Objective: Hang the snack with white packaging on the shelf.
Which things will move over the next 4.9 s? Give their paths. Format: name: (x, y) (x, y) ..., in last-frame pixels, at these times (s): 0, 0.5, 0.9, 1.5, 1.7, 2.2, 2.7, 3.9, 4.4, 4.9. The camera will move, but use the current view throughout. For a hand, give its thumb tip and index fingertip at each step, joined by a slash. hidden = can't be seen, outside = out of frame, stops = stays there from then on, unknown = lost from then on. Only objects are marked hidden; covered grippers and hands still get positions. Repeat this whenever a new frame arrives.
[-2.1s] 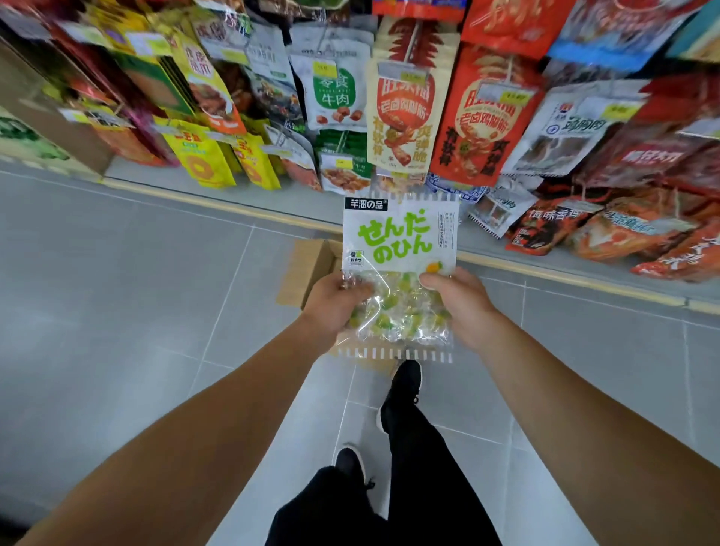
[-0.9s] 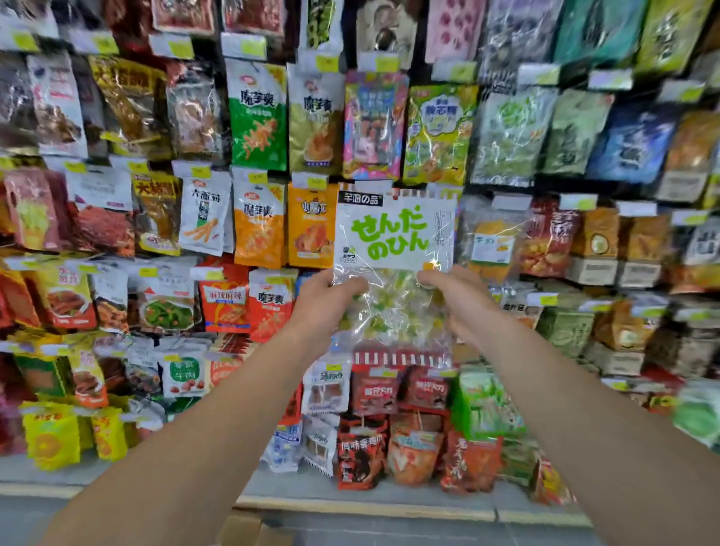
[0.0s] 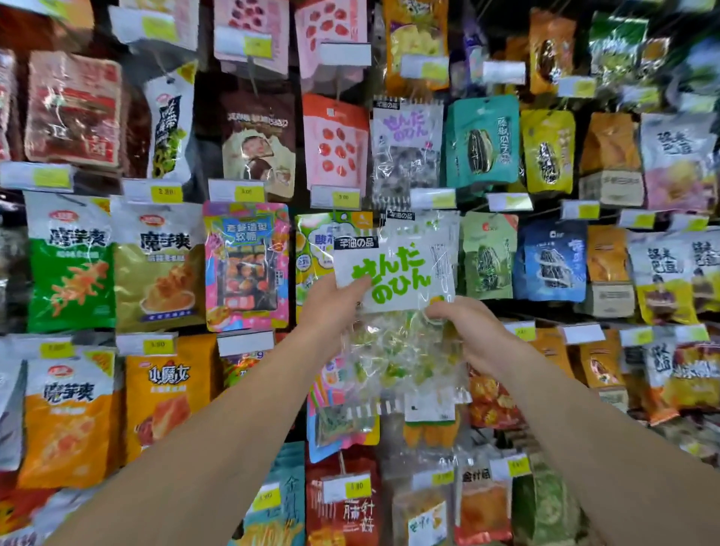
white candy bag with green lettering: (399, 320) (421, 283) (442, 276) (440, 264) (440, 266) (446, 266) (437, 265) (436, 273) hidden hidden
left hand: (369, 278)/(370, 276) (391, 251)/(389, 254) (408, 242)/(405, 246) (408, 226)/(401, 233) (406, 228)/(399, 236) (407, 232)/(396, 249) (412, 278)/(406, 241) (332, 494)/(317, 435) outside unknown
right hand: (418, 309)/(428, 314) (437, 231)/(444, 202) (453, 211)/(446, 181) (456, 185)/(445, 186) (457, 187)/(447, 191) (434, 262)/(431, 235) (422, 281)/(423, 243) (390, 483)/(390, 420) outside unknown

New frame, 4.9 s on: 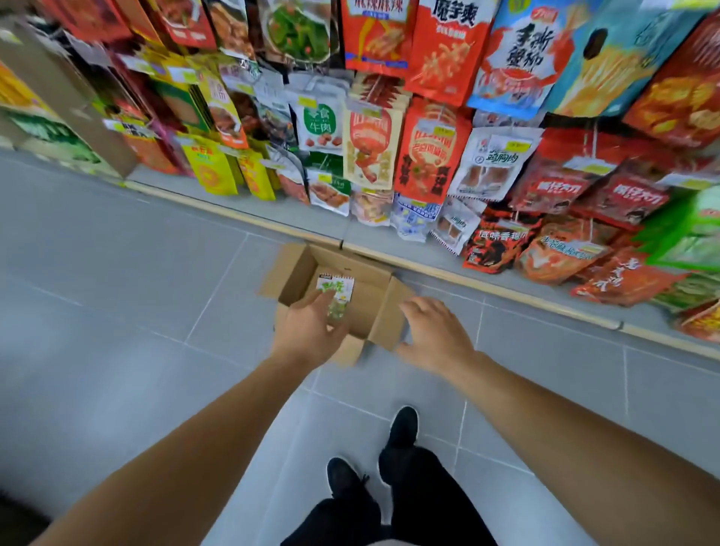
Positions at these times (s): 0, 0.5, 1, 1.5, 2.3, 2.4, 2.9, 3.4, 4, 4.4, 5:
white candy bag with green lettering: (333, 298) (333, 298) (333, 298) (331, 294) (338, 298) (340, 294) (348, 257) (347, 236) (586, 160) outside hidden
left hand: (346, 322)/(335, 296) (313, 254)/(305, 246) (317, 255)/(313, 248) (323, 294)/(319, 291) (323, 294)/(318, 297) (323, 289)/(317, 288) (327, 251)/(322, 252) (309, 247)/(299, 250) (540, 200)/(527, 185) outside unknown
right hand: (396, 344)/(402, 302) (353, 274)/(361, 255) (338, 271)/(349, 264) (335, 299)/(343, 298) (344, 292)/(348, 294) (346, 287)/(351, 289) (359, 248)/(364, 251) (359, 241)/(372, 246) (683, 211)/(683, 219) outside unknown

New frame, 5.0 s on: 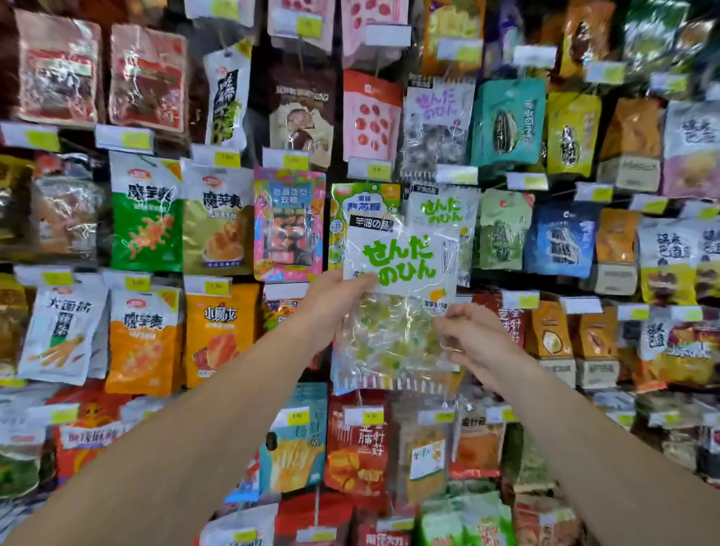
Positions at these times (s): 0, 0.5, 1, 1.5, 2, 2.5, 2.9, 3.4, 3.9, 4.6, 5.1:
white candy bag with green lettering: (397, 304) (412, 263) (431, 252) (441, 241) stops
left hand: (375, 279)/(375, 282) (400, 231)/(395, 238) (426, 229)/(424, 231) (435, 212)/(434, 216) (432, 208)/(429, 211) (439, 215)/(424, 219) (435, 212)/(432, 217) (429, 210)/(421, 216) (425, 209)/(413, 218) (431, 244)/(424, 215) (430, 246)/(423, 217)
right hand: (432, 323)/(439, 318) (441, 259)/(449, 258) (468, 210)/(479, 183) (471, 173)/(464, 161) (475, 164)/(466, 161) (473, 169)/(465, 163) (472, 164)/(463, 166) (473, 165)/(464, 161) (467, 187)/(466, 167) (439, 249)/(446, 217) (439, 249)/(445, 218)

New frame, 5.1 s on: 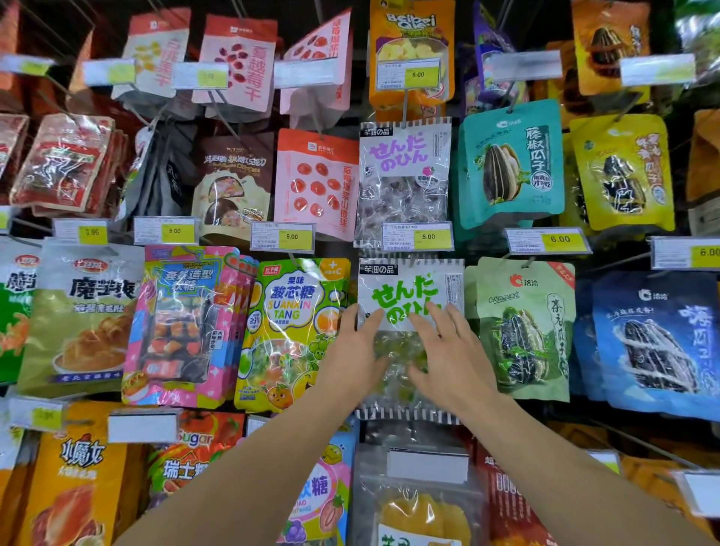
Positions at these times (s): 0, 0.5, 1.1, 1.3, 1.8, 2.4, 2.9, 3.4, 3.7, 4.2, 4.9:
left hand: (390, 353)/(379, 304) (364, 332)/(357, 307) (259, 343)/(248, 309) (255, 345)/(247, 309) (260, 352)/(248, 308) (254, 346)/(250, 305) (238, 345)/(231, 307) (257, 344)/(249, 295) (256, 335)/(254, 289) (270, 367)/(274, 314) (266, 368)/(269, 310)
right hand: (404, 359)/(412, 305) (399, 359)/(408, 307) (320, 364)/(346, 326) (319, 358)/(341, 337) (333, 360)/(332, 364) (297, 367)/(310, 315) (289, 371)/(303, 318) (295, 373)/(307, 319) (280, 366)/(297, 310) (285, 384)/(296, 320) (286, 383)/(306, 328)

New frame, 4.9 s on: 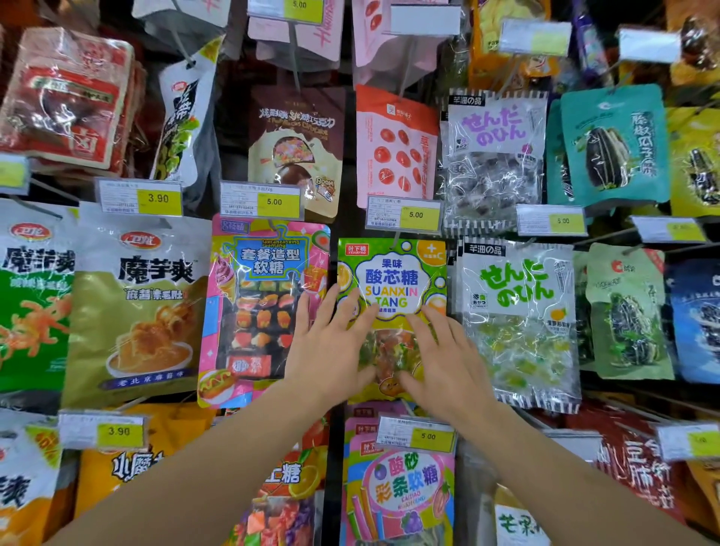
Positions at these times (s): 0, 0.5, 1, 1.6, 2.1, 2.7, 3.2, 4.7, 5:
pink and blue sushi gummy bag: (264, 314) (270, 314) (278, 315) (274, 315) (272, 313) (271, 313) (278, 315) (286, 315) (286, 313)
gold and white konjac snack bag: (140, 306) (140, 306) (140, 306) (140, 306) (140, 306) (133, 304) (123, 306) (153, 314) (160, 313)
left hand: (379, 360)/(377, 296) (270, 324)/(252, 276) (263, 337)/(241, 274) (254, 334)/(235, 272) (122, 286)/(72, 240) (110, 265)/(118, 272) (94, 258)/(86, 258) (117, 268)/(117, 272) (116, 270)/(114, 286)
right hand: (397, 374)/(412, 315) (357, 358)/(366, 305) (291, 351)/(315, 290) (289, 353)/(313, 294) (213, 335)/(223, 271) (218, 332)/(218, 264) (224, 335)/(222, 268) (230, 314)/(237, 260) (233, 329)/(242, 269)

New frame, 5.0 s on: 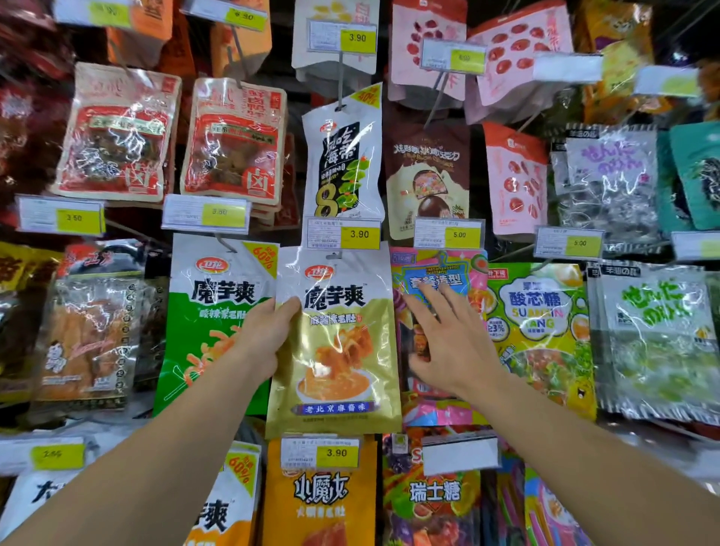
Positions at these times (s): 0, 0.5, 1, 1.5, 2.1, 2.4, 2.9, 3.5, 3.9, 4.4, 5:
pink rainbow sour strip candy bag: (557, 512) (557, 512) (557, 512) (557, 512) (557, 512) (557, 512) (557, 512) (571, 520) (560, 513) (553, 503) (553, 505)
left hand: (296, 299)/(298, 314) (306, 302)/(293, 325) (292, 358)/(291, 353) (277, 346)/(279, 340) (312, 376)/(299, 341) (393, 514)/(373, 458) outside (533, 505)/(521, 501) (503, 486)/(513, 485) (497, 471)/(509, 490) (502, 482)/(486, 468)
right hand: (410, 353)/(409, 295) (412, 357)/(411, 301) (398, 380)/(400, 315) (394, 396)/(397, 334) (396, 423)/(397, 353) outside/(461, 462) outside outside/(607, 505) (574, 536)/(594, 479) (565, 523)/(585, 470) outside/(552, 483)

